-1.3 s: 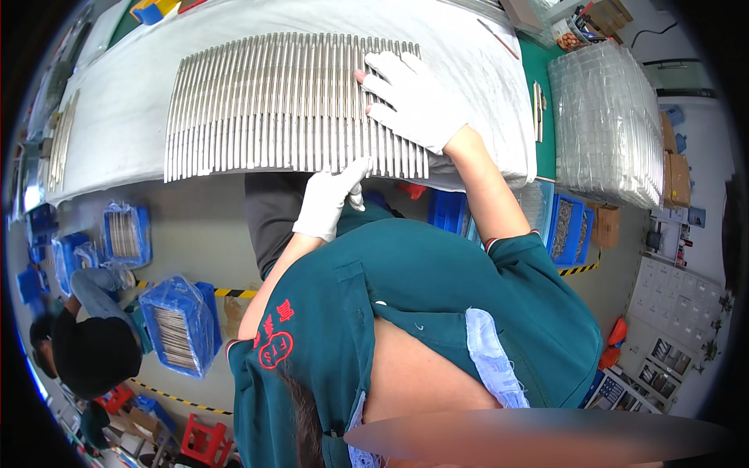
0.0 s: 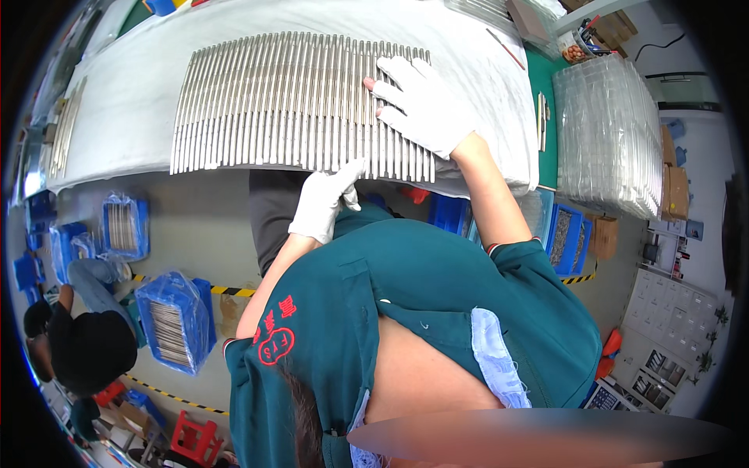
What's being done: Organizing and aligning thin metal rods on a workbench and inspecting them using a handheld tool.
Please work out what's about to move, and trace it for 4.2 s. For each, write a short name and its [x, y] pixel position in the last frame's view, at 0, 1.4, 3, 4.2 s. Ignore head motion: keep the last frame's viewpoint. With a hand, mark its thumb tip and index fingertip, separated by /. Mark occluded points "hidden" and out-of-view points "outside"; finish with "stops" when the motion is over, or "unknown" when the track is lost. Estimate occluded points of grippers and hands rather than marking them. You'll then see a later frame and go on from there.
left hand: [358, 161]/[358, 173] [349, 166]/[348, 183] [322, 163]/[317, 186] [309, 158]/[307, 179]
right hand: [384, 109]/[372, 80] [342, 104]/[331, 67] unknown

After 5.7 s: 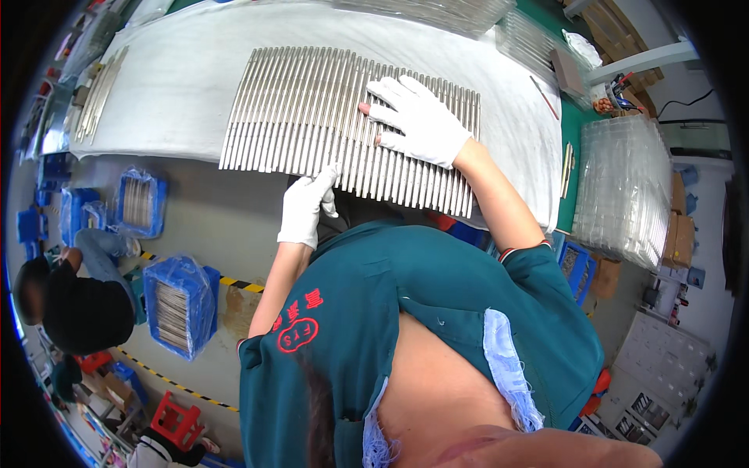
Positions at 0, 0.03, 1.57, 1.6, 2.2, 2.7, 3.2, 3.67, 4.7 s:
left hand: [332, 167]/[331, 188] [332, 168]/[331, 188] [336, 184]/[338, 199] [337, 183]/[339, 198] [334, 168]/[332, 190] [328, 165]/[327, 184] [334, 171]/[329, 189] [330, 169]/[326, 187] [317, 160]/[321, 172]
right hand: [380, 138]/[364, 103] [380, 138]/[365, 103] [358, 142]/[343, 100] [358, 141]/[343, 99] unknown

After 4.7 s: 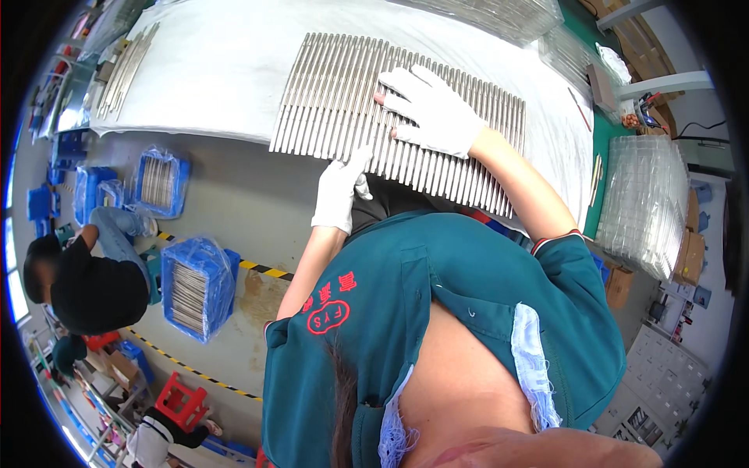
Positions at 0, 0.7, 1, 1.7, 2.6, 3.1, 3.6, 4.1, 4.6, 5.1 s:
left hand: [364, 150]/[365, 162] [358, 149]/[359, 164] [359, 154]/[358, 168] [349, 150]/[349, 163] [345, 149]/[348, 158] [341, 144]/[346, 154] [329, 141]/[336, 150] [329, 145]/[336, 149] [320, 139]/[325, 146] [320, 141]/[327, 147]

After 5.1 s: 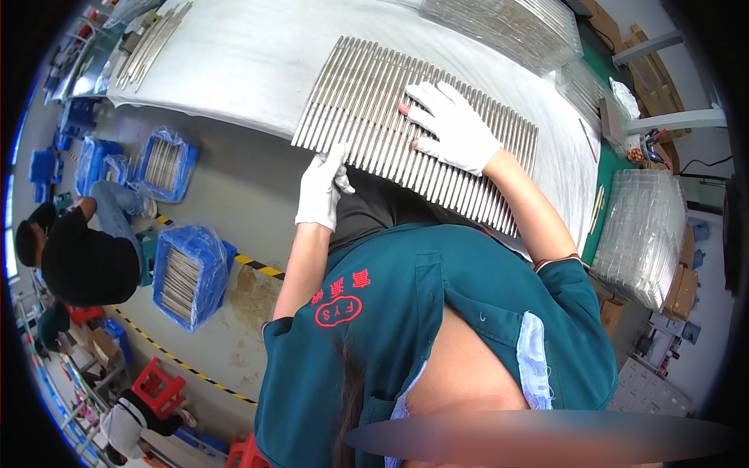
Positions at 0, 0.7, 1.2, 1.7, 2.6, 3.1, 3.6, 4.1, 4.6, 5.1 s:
left hand: [338, 142]/[344, 150] [330, 137]/[332, 149] [322, 141]/[330, 153] [323, 139]/[326, 163] [320, 130]/[325, 139] [312, 128]/[319, 137] [313, 131]/[318, 131] [305, 128]/[313, 135] [297, 125]/[305, 143] [266, 126]/[275, 138]

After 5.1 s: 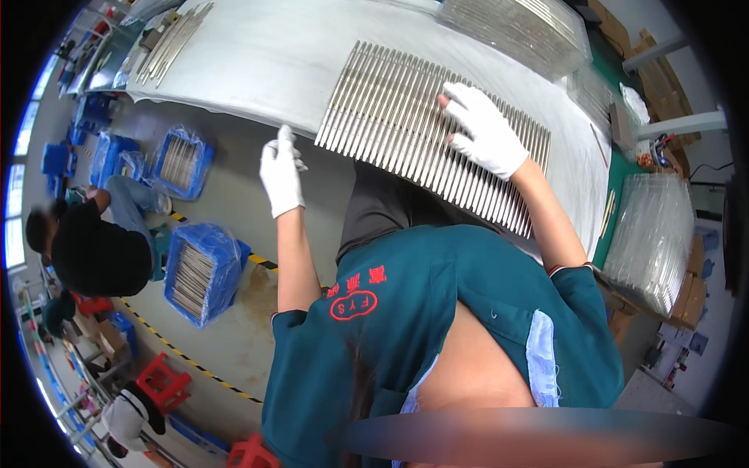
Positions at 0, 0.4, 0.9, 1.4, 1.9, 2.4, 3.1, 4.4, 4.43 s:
bunch of thin metal rods: [419, 118] [419, 118] [419, 118] [419, 118] [420, 129] [426, 129] [431, 128] [426, 123] [426, 123]
left hand: [284, 126]/[293, 139] [316, 74]/[304, 76] [296, 82]/[310, 63] [307, 81]/[314, 70] [319, 88]/[322, 74] [328, 90]/[330, 77] [326, 82]/[329, 69] [300, 83]/[306, 72] [300, 83]/[306, 72]
right hand: [446, 139]/[443, 97] [510, 157]/[516, 122] [505, 159]/[513, 126] [513, 184]/[521, 145] [451, 148]/[445, 107] [338, 110]/[338, 68] [430, 156]/[422, 109] [477, 168]/[469, 128] [478, 169]/[470, 128]

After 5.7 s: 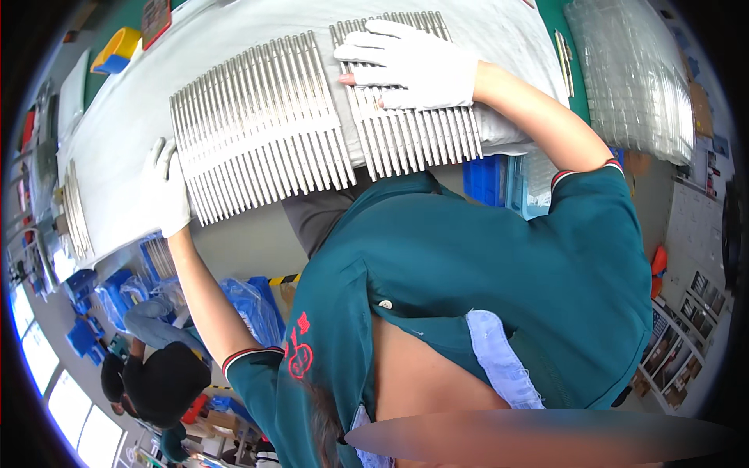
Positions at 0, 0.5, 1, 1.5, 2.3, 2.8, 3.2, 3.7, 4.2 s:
bunch of thin metal rods: [407, 94] [414, 87] [429, 84] stops
bunch of thin metal rods: [273, 119] [273, 119] [272, 127] [286, 116] [293, 114] [295, 113] [297, 113] stops
left hand: [174, 156]/[171, 139] [177, 152]/[174, 137] [182, 151]/[179, 135] [184, 147]/[182, 132] [183, 147]/[181, 132] [181, 147]/[180, 132] [181, 151]/[176, 141] [182, 146]/[178, 134] [184, 145]/[181, 132]
right hand: [382, 102]/[343, 73] [395, 104]/[359, 74] [329, 106]/[289, 78] [270, 125]/[236, 108] [271, 126]/[237, 109] [268, 124]/[235, 109] [277, 121]/[244, 100] [279, 119]/[245, 102] [273, 125]/[235, 103]

